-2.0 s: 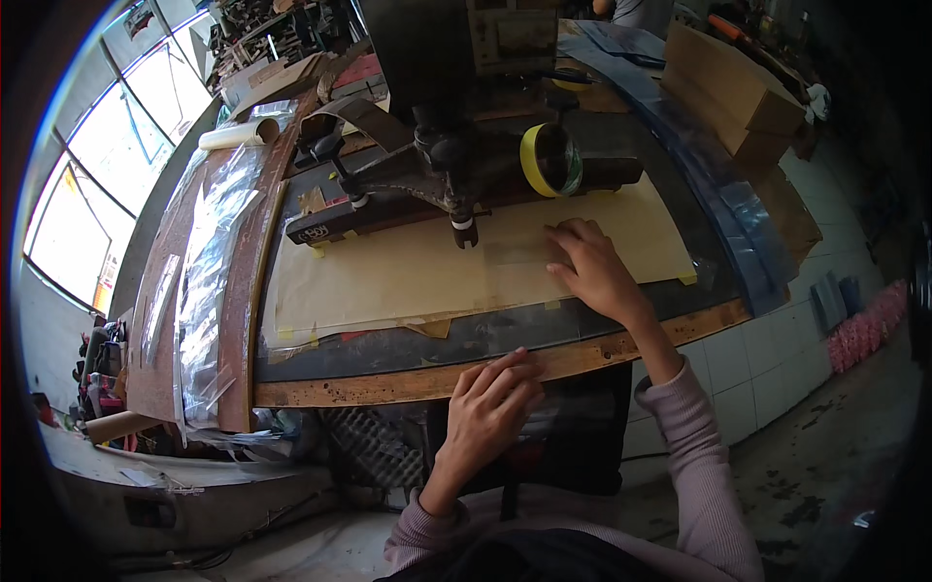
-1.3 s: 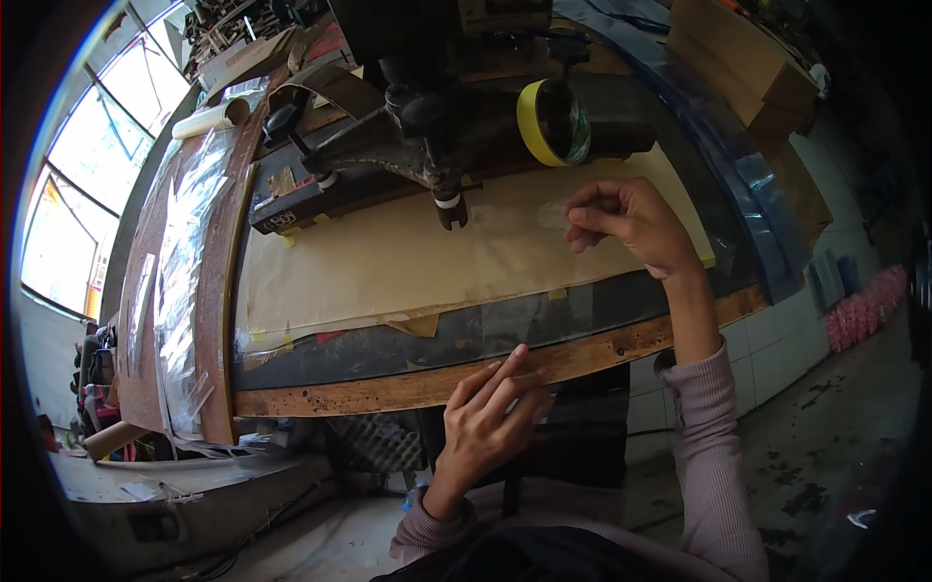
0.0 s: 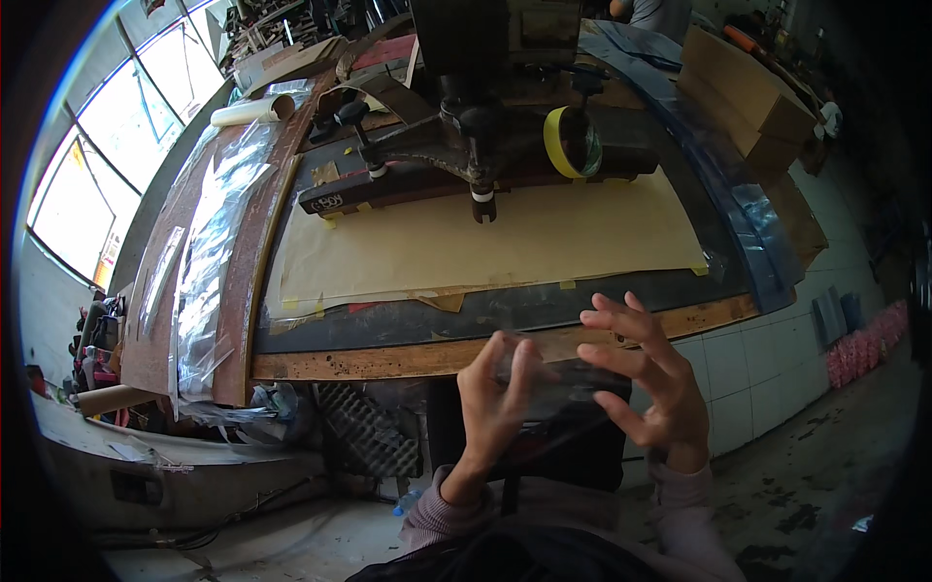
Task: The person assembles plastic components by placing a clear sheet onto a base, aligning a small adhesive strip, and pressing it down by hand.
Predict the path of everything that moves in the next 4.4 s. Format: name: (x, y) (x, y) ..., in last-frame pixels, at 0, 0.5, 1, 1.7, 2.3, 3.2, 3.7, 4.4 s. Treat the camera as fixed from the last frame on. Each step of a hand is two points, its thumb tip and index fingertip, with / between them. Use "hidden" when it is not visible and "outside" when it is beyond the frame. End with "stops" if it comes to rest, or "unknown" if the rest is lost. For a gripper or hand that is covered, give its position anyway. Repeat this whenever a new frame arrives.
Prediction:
clear plastic sheet: (561, 381) (562, 353) (546, 341) (545, 324) (542, 321) (536, 312) (531, 307) (525, 304)
left hand: (528, 341)/(532, 353) (567, 430)/(527, 377) (542, 408)/(509, 370) (553, 415)/(540, 385) (552, 409)/(539, 382) (556, 415)/(541, 386) (550, 422)/(535, 400) (543, 421)/(533, 400)
right hand: (600, 387)/(582, 353) (596, 285)/(618, 263) (520, 308)/(543, 253) (508, 287)/(543, 228) (508, 277)/(540, 223) (510, 282)/(541, 225) (513, 300)/(538, 237) (522, 312)/(537, 248)

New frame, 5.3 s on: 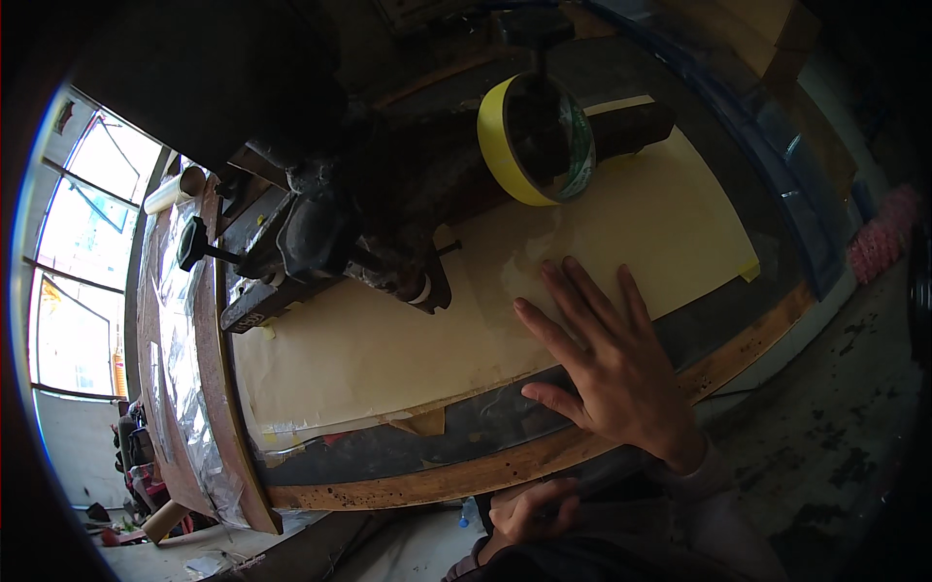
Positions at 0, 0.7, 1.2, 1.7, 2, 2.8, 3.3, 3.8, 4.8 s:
clear plastic sheet: (532, 371) (547, 380) (569, 449) (604, 443) (606, 440) (543, 410) (538, 406) (546, 366) (550, 364)
left hand: (573, 490)/(559, 485) (563, 459)/(560, 450) (525, 514)/(533, 514) (591, 551)/(593, 558) (595, 553)/(593, 564) (557, 486)/(507, 396) (555, 491)/(496, 398) (539, 479)/(525, 417) (540, 474)/(531, 416)

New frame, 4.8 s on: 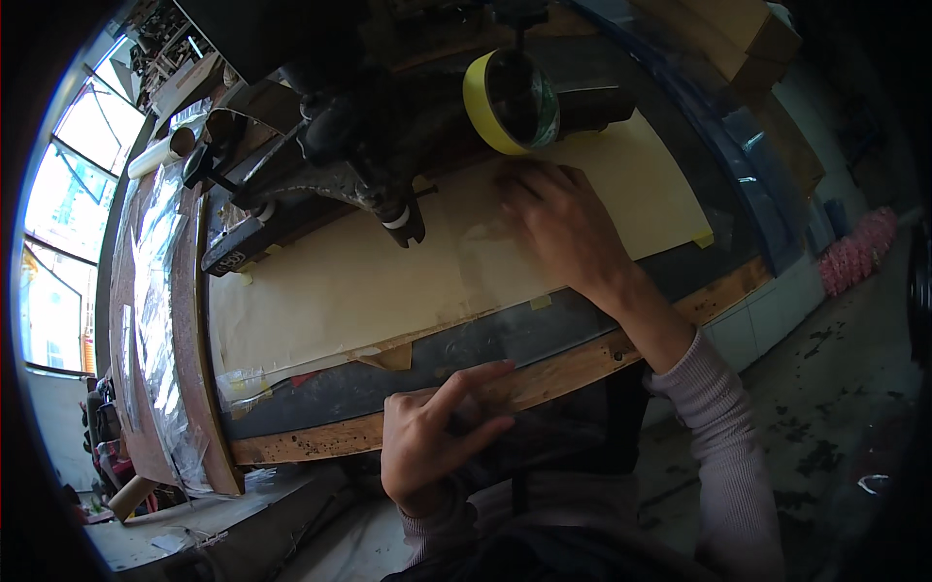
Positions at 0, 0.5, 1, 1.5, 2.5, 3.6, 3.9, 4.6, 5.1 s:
left hand: (503, 425)/(494, 362) (512, 420)/(504, 361) (510, 416)/(502, 366) (509, 418)/(501, 381) stops
right hand: (513, 211)/(507, 183) (488, 234)/(500, 183) (486, 233)/(503, 189) (484, 234)/(501, 187) (484, 235)/(502, 188) (518, 327)/(518, 284) (533, 369)/(533, 336) unknown

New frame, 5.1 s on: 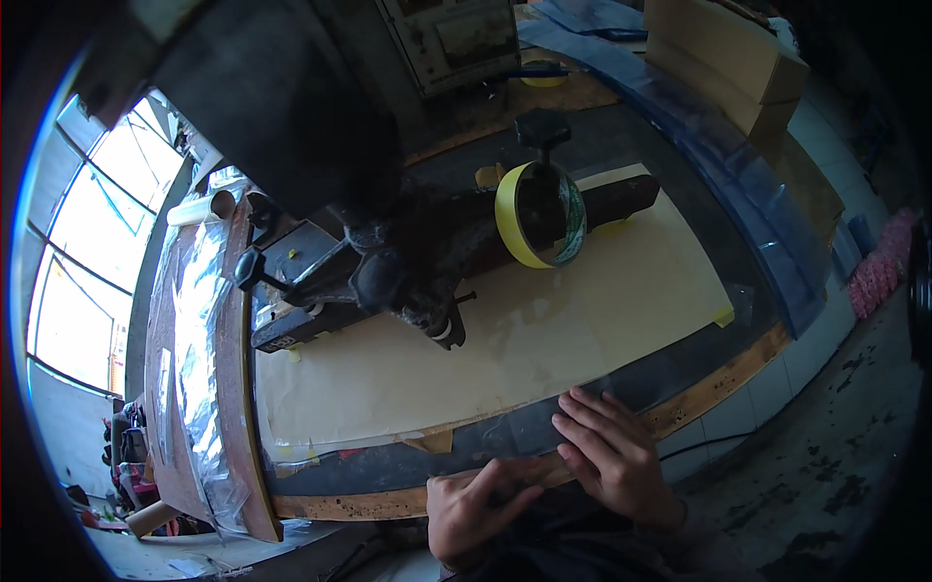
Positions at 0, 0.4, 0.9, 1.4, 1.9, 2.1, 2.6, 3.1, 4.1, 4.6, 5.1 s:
clear plastic sheet: (533, 386) (550, 388) (555, 403) (572, 500) (593, 479) (585, 485) (577, 501) (577, 471) (560, 491) (557, 487) (517, 462)
small clear plastic strip: hidden hidden hidden hidden hidden hidden hidden (579, 543) hidden hidden (505, 550)
left hand: (539, 487)/(529, 461) (536, 469)/(521, 438) (511, 469)/(510, 439) (540, 539)/(533, 505) (558, 571)/(562, 564) (562, 568)/(564, 562) (549, 558)/(555, 554) (557, 580)/(554, 573) (529, 545)/(422, 501) (524, 518)/(521, 511) (484, 546)/(474, 520)
right hand: (562, 447)/(560, 419) (598, 459)/(613, 427) (602, 451)/(608, 427) outside (636, 464)/(604, 452) (647, 474)/(608, 459) (639, 525)/(601, 497) (697, 479)/(600, 462) (588, 515)/(606, 440) (594, 514)/(594, 507) (557, 517)/(554, 509)

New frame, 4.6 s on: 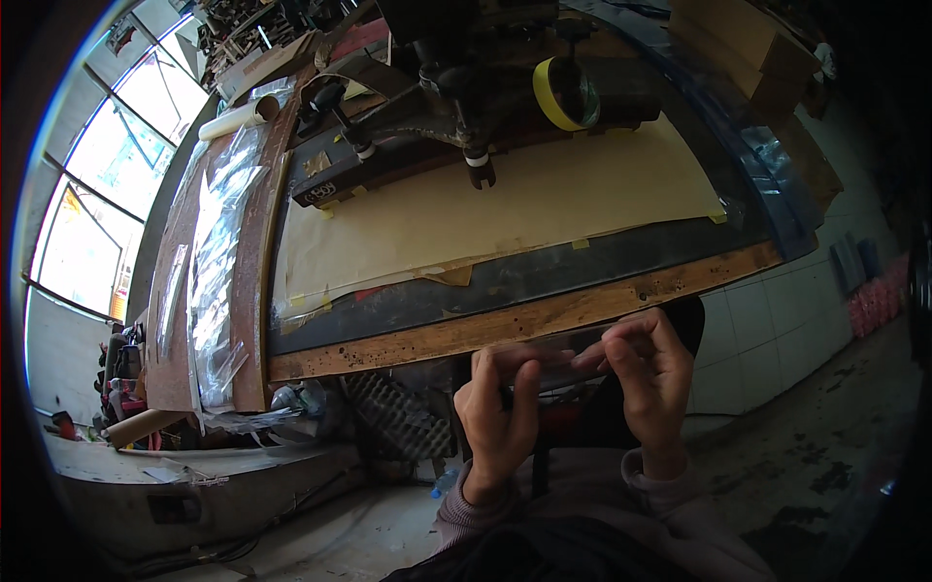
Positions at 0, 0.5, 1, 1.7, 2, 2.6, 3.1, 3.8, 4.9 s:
clear plastic sheet: (561, 375) (524, 343) (392, 255) (216, 264) (220, 247) stops
small clear plastic strip: hidden (516, 385) (448, 488) (170, 308) hidden hidden hidden hidden hidden
clear plastic sheet: hidden hidden hidden hidden hidden hidden (754, 144) (767, 149) (741, 196)
left hand: (537, 358)/(534, 350) (497, 371)/(488, 347) (440, 487)/(443, 480) (191, 305)/(161, 292) (280, 328)/(260, 298) (501, 335)/(501, 316) (498, 341)/(499, 323) (502, 340)/(504, 320) (511, 335)/(514, 317)
right hand: (609, 339)/(608, 338) (576, 315)/(572, 315) (295, 37)/(295, 54) (226, 274)/(225, 261) (594, 539)/(565, 527) (751, 539)/outside (781, 164)/(796, 175) (812, 163)/(817, 169) (753, 394)/(738, 369)

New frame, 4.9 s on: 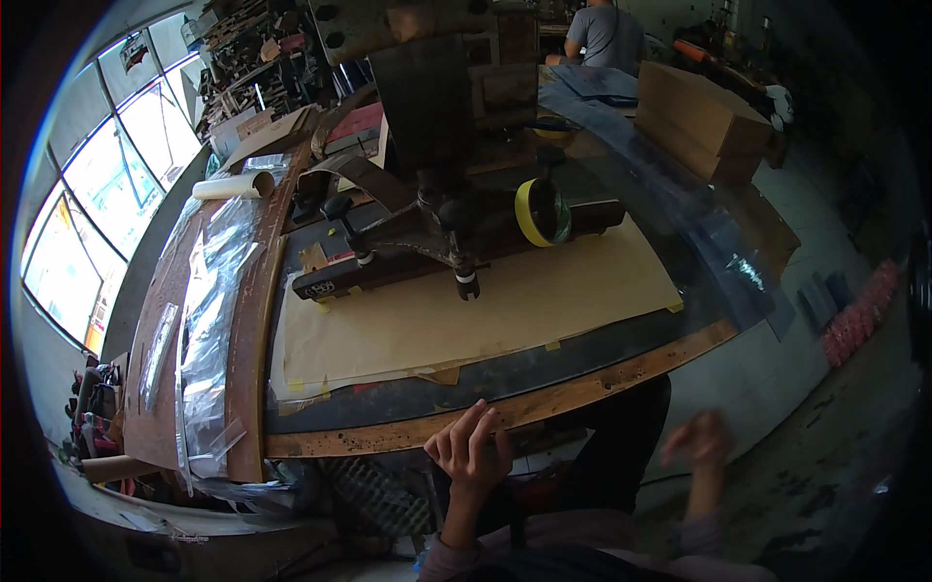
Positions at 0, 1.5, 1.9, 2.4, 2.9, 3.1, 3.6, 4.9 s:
clear plastic sheet: (692, 284) (538, 398) (524, 361) (514, 362) (517, 359) (511, 361) (510, 364) (516, 341)
left hand: (491, 423)/(493, 408) (550, 489)/(528, 435) (548, 497)/(529, 443) (481, 457)/(485, 452) (478, 447)/(478, 442) (479, 449)/(478, 441) (482, 450)/(480, 443) (515, 407)/(517, 404)
right hand: (714, 449)/(696, 431) (585, 496)/(589, 480) (520, 412)/(546, 342) (501, 397)/(534, 330) (500, 366)/(530, 301) (493, 365)/(524, 299) (496, 360)/(529, 300) (545, 385)/(543, 370)

